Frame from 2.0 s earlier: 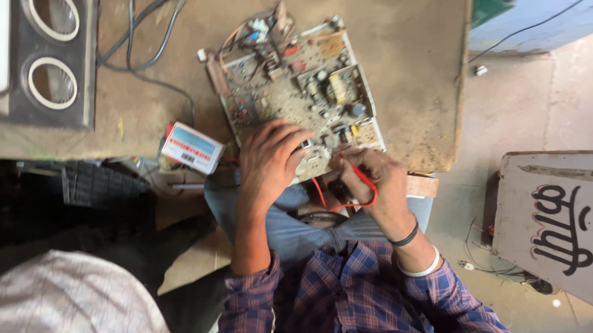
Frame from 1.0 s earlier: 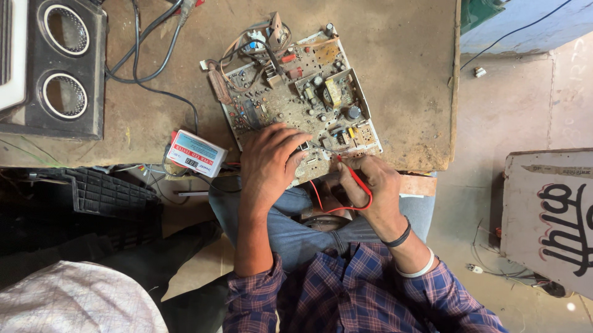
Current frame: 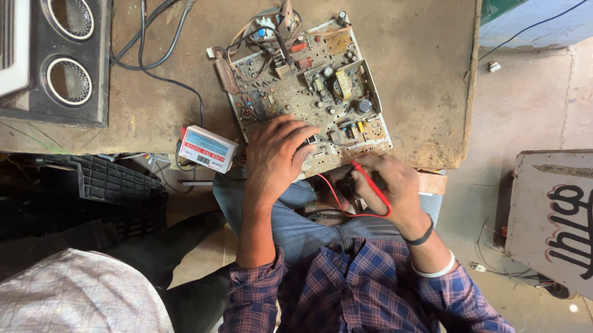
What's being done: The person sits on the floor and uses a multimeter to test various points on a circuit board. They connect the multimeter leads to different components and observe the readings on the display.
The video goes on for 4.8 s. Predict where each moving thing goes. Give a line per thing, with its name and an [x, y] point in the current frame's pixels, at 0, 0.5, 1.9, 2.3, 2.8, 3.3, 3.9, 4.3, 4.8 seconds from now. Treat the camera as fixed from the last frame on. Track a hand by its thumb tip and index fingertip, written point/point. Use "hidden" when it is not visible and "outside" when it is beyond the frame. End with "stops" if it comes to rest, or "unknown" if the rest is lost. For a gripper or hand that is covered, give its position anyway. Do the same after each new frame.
white tester box with red and blue label: [208, 149] [208, 149] [219, 143] [203, 164] [168, 167] [209, 159] [232, 171] [203, 153] [199, 135]
left hand: [314, 148]/[315, 128] [317, 146]/[318, 126] [252, 155]/[184, 118] [217, 185]/[179, 132] [154, 181]/[157, 133] [208, 168]/[177, 136] [255, 189]/[192, 142] [228, 167]/[165, 127] [225, 148]/[158, 109]
right hand: [360, 173]/[365, 162] [508, 181]/[512, 160] [334, 207]/[330, 197] [314, 218]/[312, 190] [268, 233]/[266, 215] [271, 234]/[264, 207] [300, 193]/[315, 158] [304, 242]/[307, 231] [336, 233]/[316, 212]

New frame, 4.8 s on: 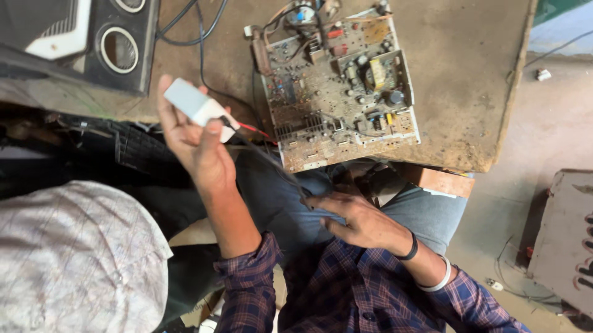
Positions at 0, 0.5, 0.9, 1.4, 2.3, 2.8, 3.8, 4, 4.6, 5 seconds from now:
white tester box with red and blue label: [200, 109] [212, 157] [224, 155] [147, 140] [232, 111] [231, 68] [226, 55] stops
red test probe with lead: hidden hidden hidden [395, 204] [463, 147] [414, 117] [359, 73] [352, 65] [354, 46] [350, 57]
black power cord: [201, 44] [201, 44] [201, 44] [201, 44] [201, 44] [201, 44] outside outside outside outside
left hand: [220, 122]/[166, 82] [223, 187]/[186, 110] [225, 182]/[213, 102] [122, 143]/[146, 106] [257, 114]/[191, 73] [256, 79]/[201, 27] outside outside outside outside
right hand: [324, 220]/[307, 197] [298, 166]/[299, 164] [265, 174]/[265, 157] [378, 214]/[371, 210] [536, 147]/[473, 129] [471, 101]/[404, 107] [349, 67]/[350, 61] [342, 58]/[342, 52] [344, 38]/[344, 32] [337, 47]/[343, 47]

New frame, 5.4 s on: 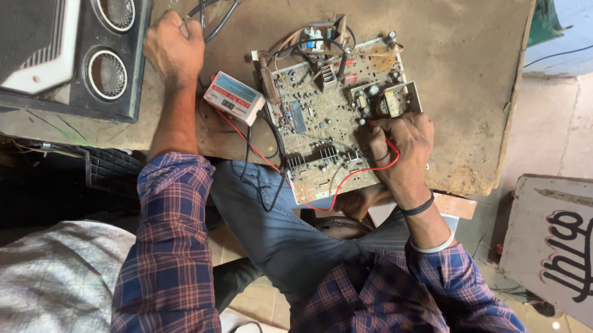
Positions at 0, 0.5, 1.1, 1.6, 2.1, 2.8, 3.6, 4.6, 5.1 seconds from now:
red test probe with lead: [388, 142] [414, 150] [475, 165] [482, 153] [479, 153] [489, 158] [459, 148] [467, 119] [473, 124]
black power cord: [201, 18] [224, 15] [241, 12] [251, 10] [245, 16] [242, 16] [243, 6] [238, 6] [247, 7]
left hand: [191, 17]/[182, 31] [201, 18]/[197, 28] [211, 17]/[210, 24] [218, 14]/[217, 20] [214, 16]/[212, 24] [210, 18]/[209, 25] [212, 15]/[210, 22] [209, 14]/[207, 22] [216, 14]/[215, 22]
right hand: [375, 131]/[377, 126] [402, 138]/[403, 133] [463, 148]/[462, 142] [467, 140]/[472, 137] [462, 140]/[467, 136] [477, 140]/[477, 136] [442, 158]/[450, 149] [462, 137]/[457, 123] [464, 140]/[461, 126]

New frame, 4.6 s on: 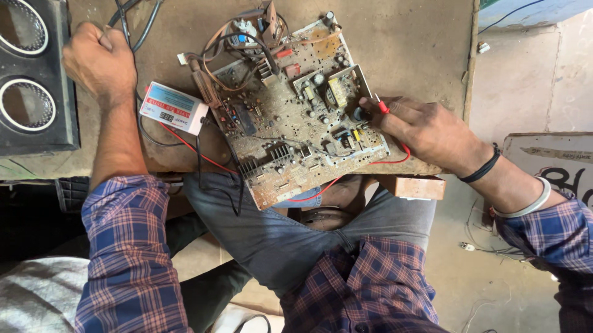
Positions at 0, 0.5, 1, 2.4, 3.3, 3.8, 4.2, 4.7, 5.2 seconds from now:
red test probe with lead: [389, 117] [398, 119] [412, 131] [370, 130] [373, 135] [323, 120] [319, 115] [314, 113] [304, 108]
black power cord: [124, 26] [131, 27] [134, 27] [128, 20] [129, 33] [126, 31] [123, 30] [120, 29] [114, 10]
left hand: [106, 36]/[105, 45] [112, 35]/[112, 44] [115, 36]/[115, 44] [108, 28]/[109, 39] [110, 19]/[101, 28] unknown
right hand: [388, 135]/[379, 123] [392, 137]/[385, 123] [396, 132]/[406, 121] [362, 123]/[366, 121] [365, 129]/[373, 125] [314, 113]/[319, 110] [310, 109]/[316, 103] [306, 107]/[300, 98] [301, 107]/[292, 96]

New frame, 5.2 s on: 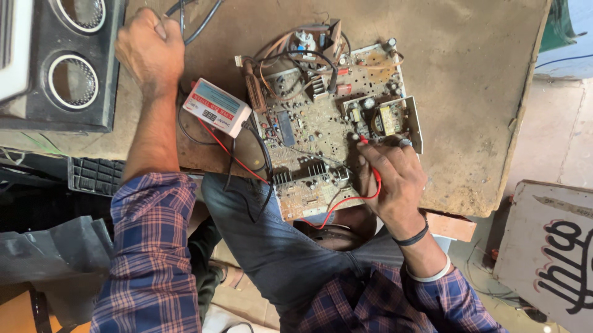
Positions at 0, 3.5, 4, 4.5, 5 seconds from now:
red test probe with lead: [371, 160] [317, 169] [326, 175] [304, 162] [296, 158]
black power cord: [182, 20] hidden hidden [168, 35] [161, 15]
right hand: [366, 157]/[362, 146] [304, 170]/[306, 156] [314, 178]/[313, 161] [295, 161]/[295, 152] [289, 154]/[283, 139]

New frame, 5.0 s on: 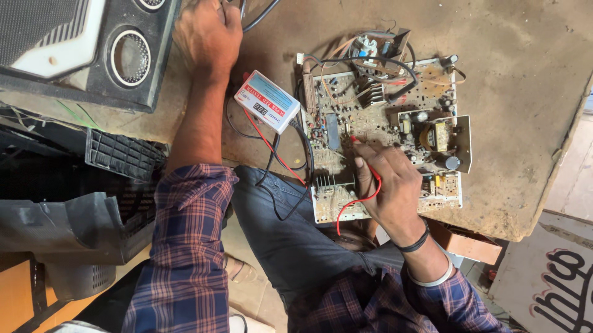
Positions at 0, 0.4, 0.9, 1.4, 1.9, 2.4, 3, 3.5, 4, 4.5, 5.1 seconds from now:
red test probe with lead: [367, 163] [371, 158] [373, 148] [372, 150] [377, 150] [408, 179] [516, 258] [526, 232] [522, 255] [519, 247] [516, 245]
black power cord: [242, 11] [243, 11] [242, 17] [242, 20] [241, 17] [262, 36] [261, 28] [253, 34] [247, 40] stops
left hand: [226, 3]/[216, 15] [227, 3]/[218, 18] [232, 1]/[214, 14] [231, 1]/[216, 19] outside/[215, 14] [257, 19]/[241, 32] [240, 32]/[236, 37] [230, 40]/[228, 45] [223, 44]/[221, 50] stops
right hand: [360, 158]/[357, 144] [362, 153]/[362, 144] [366, 147]/[367, 139] [364, 149]/[365, 140] [369, 148]/[369, 138] [400, 177]/[399, 165] [503, 238]/[513, 240] [515, 220]/[509, 209] [507, 242]/[496, 231] [507, 234]/[498, 225] [507, 232]/[496, 223]

